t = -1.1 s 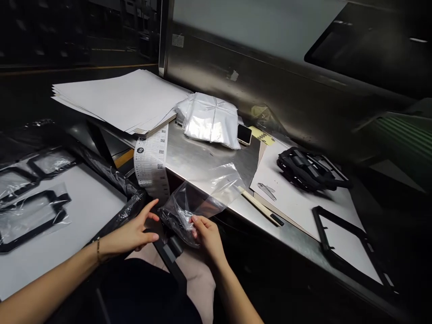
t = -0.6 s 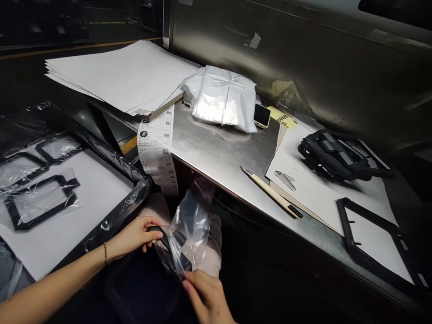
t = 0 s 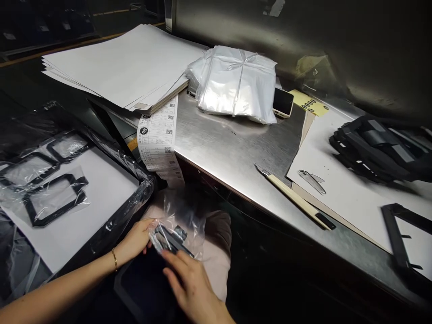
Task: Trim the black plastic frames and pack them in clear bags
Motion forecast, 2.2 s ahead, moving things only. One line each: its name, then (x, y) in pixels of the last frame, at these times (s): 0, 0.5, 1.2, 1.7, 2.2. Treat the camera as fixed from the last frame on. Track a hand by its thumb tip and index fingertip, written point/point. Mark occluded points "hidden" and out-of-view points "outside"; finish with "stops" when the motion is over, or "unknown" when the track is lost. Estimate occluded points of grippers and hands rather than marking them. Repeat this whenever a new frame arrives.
black plastic frame: (152, 270) (153, 271) (170, 257) (172, 263) (172, 260)
clear plastic bag: (177, 227) (166, 222) (170, 222) (173, 234) (178, 237)
left hand: (162, 221)/(163, 226) (153, 218)/(154, 217) (150, 230)/(153, 226) (154, 236)/(156, 230) (153, 230)/(157, 221)
right hand: (166, 268)/(161, 251) (179, 282)/(184, 262) (191, 259)/(195, 245) (197, 245)/(196, 240) (203, 275)/(195, 260)

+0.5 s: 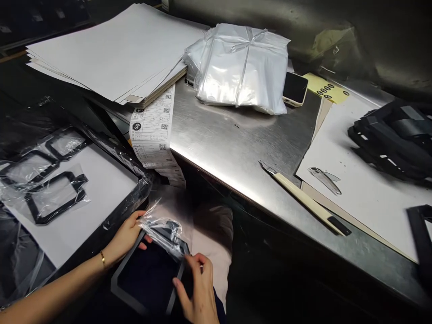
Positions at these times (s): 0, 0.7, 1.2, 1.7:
black plastic frame: (150, 272) (168, 257) (170, 263) (169, 262)
clear plastic bag: (165, 221) (170, 221) (173, 233) (176, 237)
left hand: (152, 217)/(153, 216) (149, 229)/(152, 224) (153, 235)/(156, 228) (151, 230)/(156, 220)
right hand: (178, 282)/(183, 262) (190, 259)/(196, 243) (197, 245)/(196, 239) (201, 277)/(194, 261)

